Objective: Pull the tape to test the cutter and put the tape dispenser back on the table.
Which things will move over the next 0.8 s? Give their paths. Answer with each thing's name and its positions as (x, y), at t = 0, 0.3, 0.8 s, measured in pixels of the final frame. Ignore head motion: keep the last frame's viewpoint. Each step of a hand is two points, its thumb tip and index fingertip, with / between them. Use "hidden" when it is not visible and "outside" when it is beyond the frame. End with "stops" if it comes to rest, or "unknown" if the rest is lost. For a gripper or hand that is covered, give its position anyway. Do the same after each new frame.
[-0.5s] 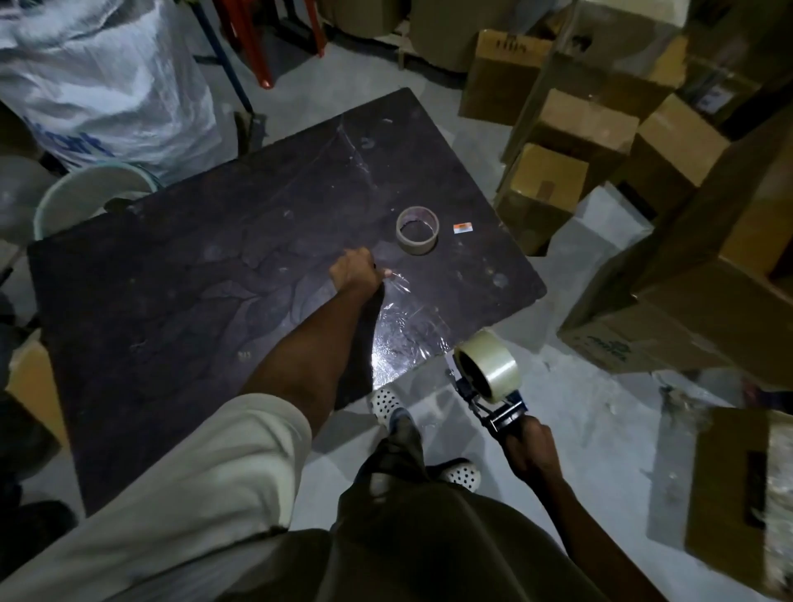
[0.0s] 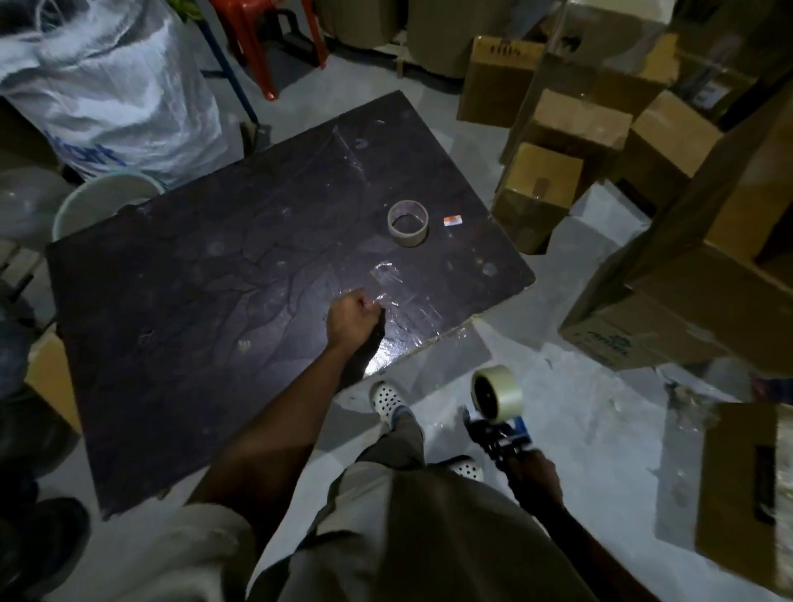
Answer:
tape dispenser with clear tape roll: (498, 413) (510, 352) (439, 271)
strip of clear tape: (399, 315) (396, 325) (370, 304)
left hand: (374, 307)/(370, 315) (371, 316)/(366, 323) (345, 293)/(337, 307)
right hand: (487, 436)/(493, 443) (503, 394)/(506, 410) (440, 321)/(455, 333)

